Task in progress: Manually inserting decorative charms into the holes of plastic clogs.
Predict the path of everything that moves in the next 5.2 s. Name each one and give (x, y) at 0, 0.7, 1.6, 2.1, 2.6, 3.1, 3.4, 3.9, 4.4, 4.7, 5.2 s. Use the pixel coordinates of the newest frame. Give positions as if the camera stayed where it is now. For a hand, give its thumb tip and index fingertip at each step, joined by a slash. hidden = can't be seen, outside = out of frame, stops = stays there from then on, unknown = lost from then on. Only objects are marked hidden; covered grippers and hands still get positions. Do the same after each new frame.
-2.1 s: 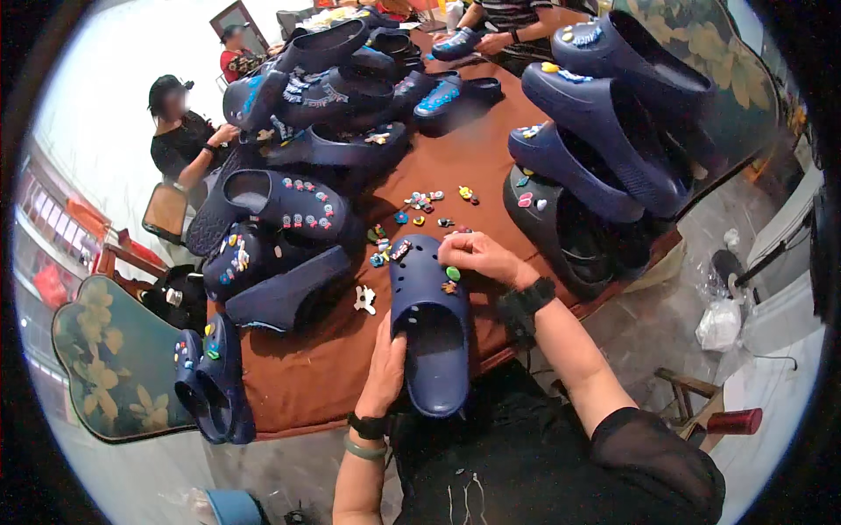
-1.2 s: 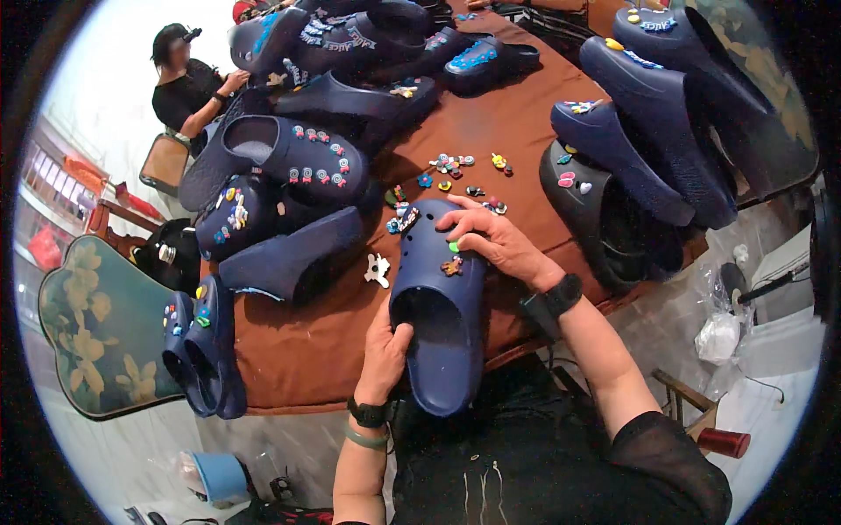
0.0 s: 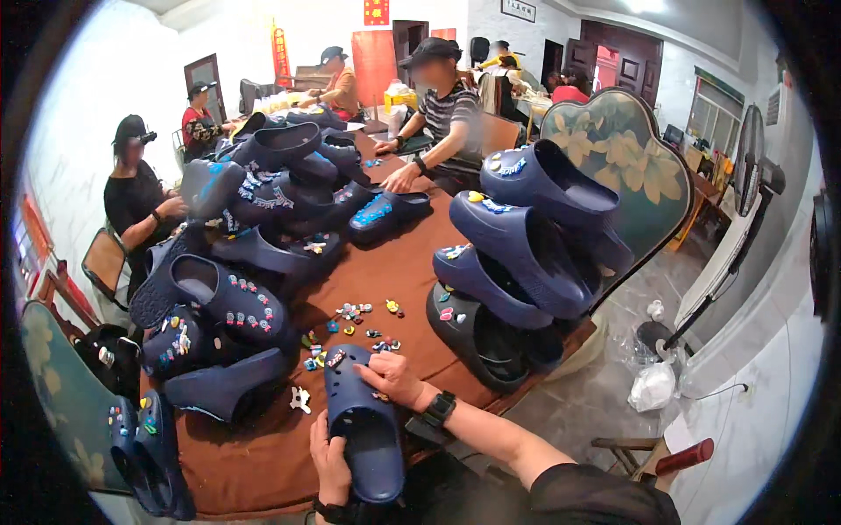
left hand: (339, 439)/(332, 414) (345, 440)/(332, 413) (345, 438)/(332, 408) (364, 423)/(339, 383) (342, 407)/(352, 390) (338, 406)/(355, 386) (357, 413)/(358, 382) (359, 406)/(357, 377) (349, 409)/(351, 380) (349, 432)/(345, 415) (373, 404)/(373, 402)
right hand: (358, 375)/(360, 374) (355, 372)/(385, 373) (375, 368)/(376, 362) (359, 379)/(366, 378) (351, 372)/(362, 376) (359, 364)/(368, 370) (359, 372)/(377, 376) (377, 372)/(383, 365) (373, 366)/(372, 348) (363, 344)/(362, 345) (345, 366)/(346, 358)

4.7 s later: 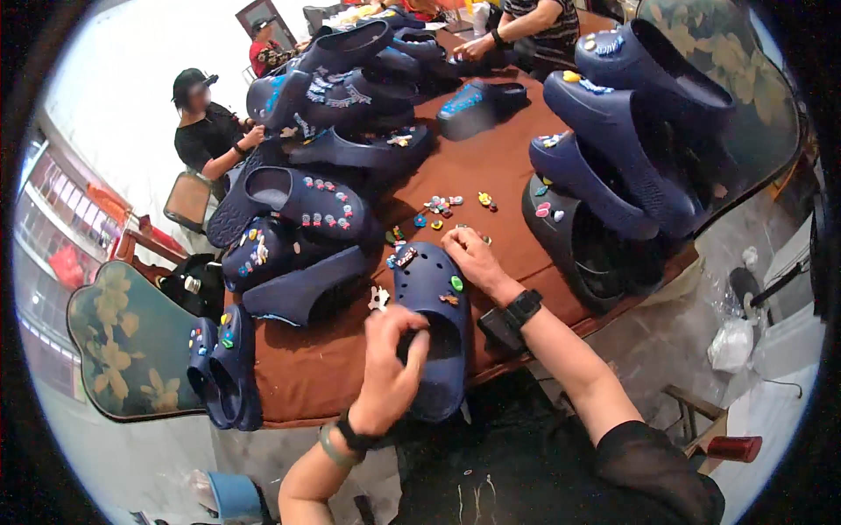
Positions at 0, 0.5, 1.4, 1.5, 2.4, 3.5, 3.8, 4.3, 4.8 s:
round green charm: (456, 282) (456, 282) (450, 288) (450, 288) (456, 290) (448, 288) (436, 282) (439, 282) (443, 271)
left hand: (421, 339)/(418, 321) (451, 308)/(453, 306) (455, 315)/(450, 304) (455, 315)/(450, 304) (454, 317)/(453, 308) (456, 318)/(453, 306) (454, 317)/(450, 305) (445, 314)/(446, 299) (445, 312)/(443, 297)
right hand: (448, 241)/(448, 242) (427, 265)/(428, 256) (458, 298)/(450, 287) (460, 302)/(453, 289) (467, 302)/(469, 291) (459, 296)/(445, 284) (444, 282)/(438, 280) (444, 289)/(434, 281) (434, 272)/(434, 271)

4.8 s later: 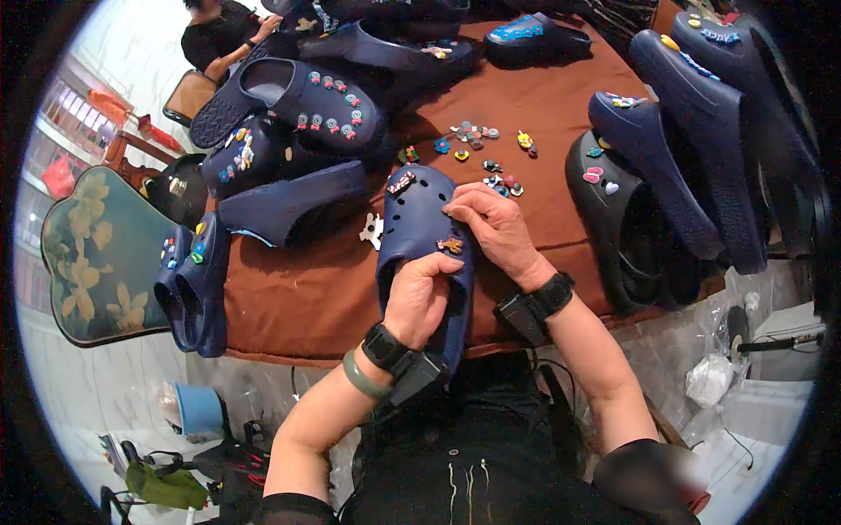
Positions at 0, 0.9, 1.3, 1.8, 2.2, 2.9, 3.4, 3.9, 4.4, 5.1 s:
navy blue clog: (424, 266) (423, 270) (423, 270) (425, 270) (421, 274) (486, 259) (479, 269) stops
round green charm: (479, 207) (512, 180) stops
white cartoon character charm: (373, 230) (373, 230) (373, 230) (373, 230) (373, 230) (373, 230) (383, 227) (478, 215) (505, 221) (535, 222)
left hand: (454, 261)/(456, 242) (427, 253)/(433, 244) (426, 247)/(438, 240) (430, 248)/(442, 241) (431, 243)/(446, 239) (519, 283)/(537, 286) (392, 237)/(384, 217) (470, 198)/(469, 203) (505, 211)/(507, 205) (448, 258)/(477, 203)
right hand: (453, 210)/(452, 208) (448, 263)/(441, 251) (434, 241)/(466, 243) (457, 243)/(468, 235) (467, 229)/(465, 224) (528, 162)/(540, 164) (520, 169)/(529, 162) (517, 167)/(518, 167) (505, 245)/(499, 220) (545, 220)/(538, 215)

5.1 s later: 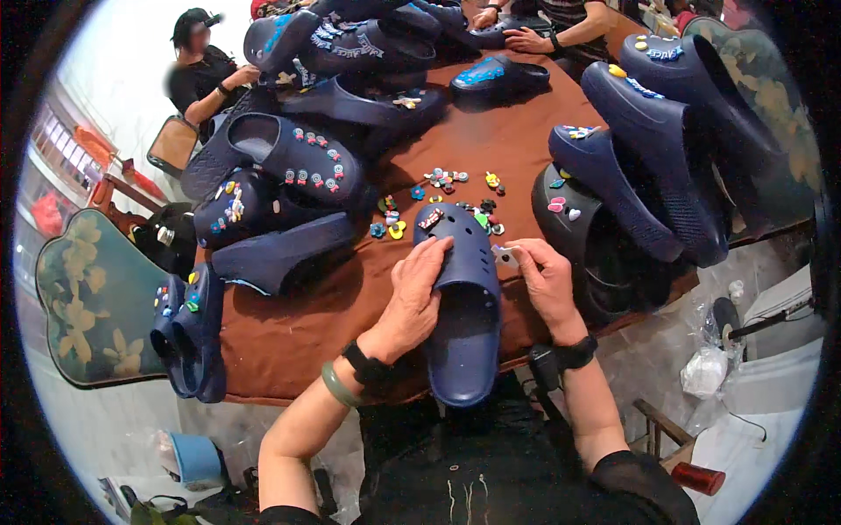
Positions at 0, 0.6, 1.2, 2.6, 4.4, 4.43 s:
white cartoon character charm: (507, 255) (486, 257) (480, 265) (488, 263) stops
blue flower charm: (377, 230) (377, 230) (377, 230) (386, 237) (433, 267) (433, 268)
left hand: (431, 295)/(452, 244) (431, 294)/(444, 238) (434, 292)/(443, 239) (383, 234)/(382, 236) (452, 305)/(435, 258) (452, 307)/(436, 259)
right hand: (515, 251)/(509, 248) (493, 257)/(488, 255) (492, 279)/(482, 256) (466, 203)/(466, 204) stops

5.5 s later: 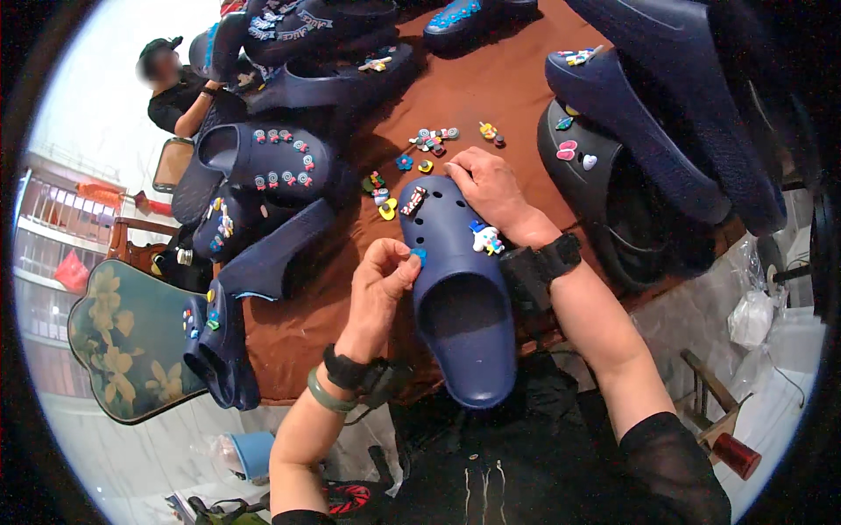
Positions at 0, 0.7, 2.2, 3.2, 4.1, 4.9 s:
navy blue clog: (457, 289) (460, 289) (468, 288) (459, 294) (474, 288) (471, 289)
gray heart charm: hidden hidden (379, 196) (379, 196) (376, 211) (405, 225)
left hand: (418, 260)/(411, 252) (426, 259)/(412, 252) (420, 255)/(415, 249) (393, 257)/(401, 249) (378, 211)/(376, 216) (394, 233)/(400, 220)

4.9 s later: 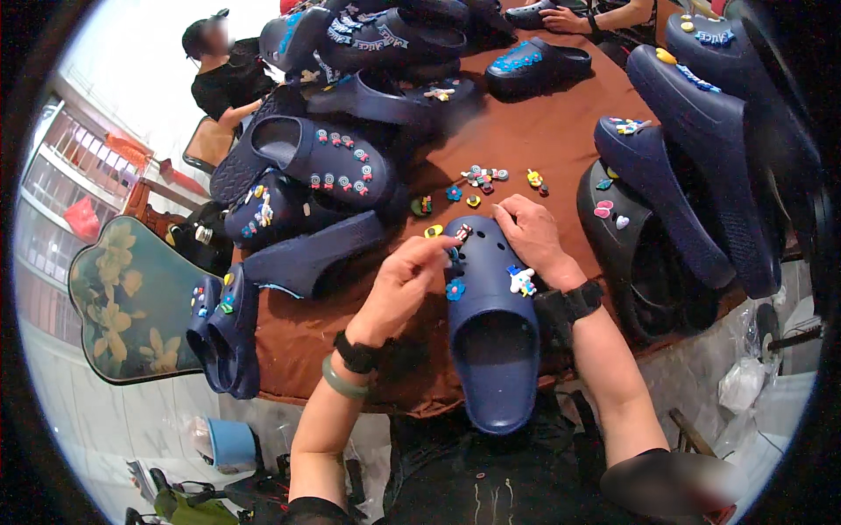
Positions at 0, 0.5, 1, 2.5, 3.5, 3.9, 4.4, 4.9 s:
navy blue clog: (493, 322) (492, 322) (492, 323) (501, 320) (497, 321) (499, 321) (478, 330) (459, 320)
small pink and teal charm: hidden hidden hidden (441, 269) (462, 273) (464, 272) (452, 279) (452, 279)
left hand: (438, 257)/(445, 246) (458, 259)/(456, 258) (459, 250)/(448, 244) (446, 269)/(445, 259) (461, 274)/(449, 269) (467, 271)/(460, 266) (442, 334)/(444, 273) (441, 333)/(422, 275)
right hand: (497, 209)/(500, 214) (495, 210)/(500, 217) (496, 210)/(502, 218) (500, 208)/(504, 215) (499, 208)/(501, 215) (501, 204)/(503, 210) (527, 197)/(527, 200) (524, 184)/(521, 188)

